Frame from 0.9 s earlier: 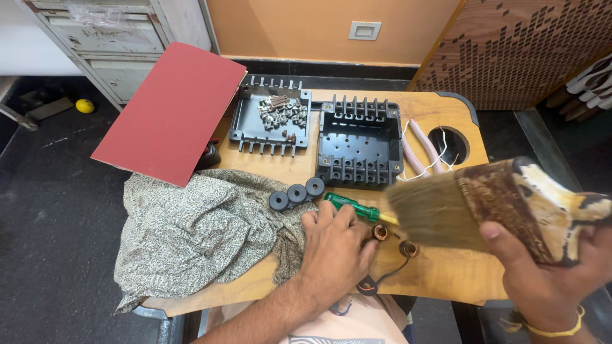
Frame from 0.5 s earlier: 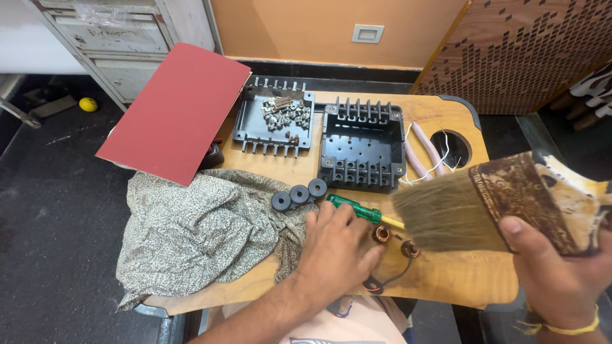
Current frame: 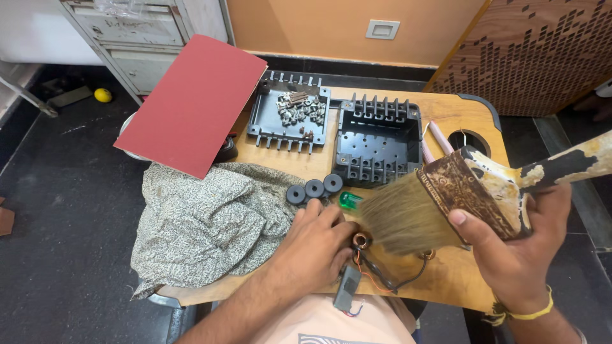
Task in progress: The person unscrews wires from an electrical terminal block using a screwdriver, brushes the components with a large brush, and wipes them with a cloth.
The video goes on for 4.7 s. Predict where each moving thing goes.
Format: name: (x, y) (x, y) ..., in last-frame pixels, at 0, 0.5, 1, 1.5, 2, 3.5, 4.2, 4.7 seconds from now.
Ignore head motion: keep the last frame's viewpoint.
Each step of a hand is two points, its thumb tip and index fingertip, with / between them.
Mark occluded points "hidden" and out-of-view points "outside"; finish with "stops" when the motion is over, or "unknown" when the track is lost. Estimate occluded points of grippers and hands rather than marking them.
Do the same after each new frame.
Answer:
large paint brush: (469, 196) (456, 216) (573, 151) (492, 138) (486, 140) stops
grey patterned cloth: (212, 227) (212, 227) (212, 227) (232, 231) (236, 235) outside (502, 272) (511, 275)
left hand: (348, 255)/(357, 234) (352, 253)/(356, 237) (348, 248)/(349, 238) (272, 242)/(262, 206) (257, 222)/(246, 222) outside (424, 272)/(414, 247) (428, 266)/(415, 245)
right hand: (462, 211)/(515, 171) (441, 230)/(511, 196) (558, 173)/(549, 161) (495, 135)/(492, 127) (433, 176)/(439, 159) (566, 105)/(574, 82) (454, 265)/(455, 236) (438, 256)/(441, 245)

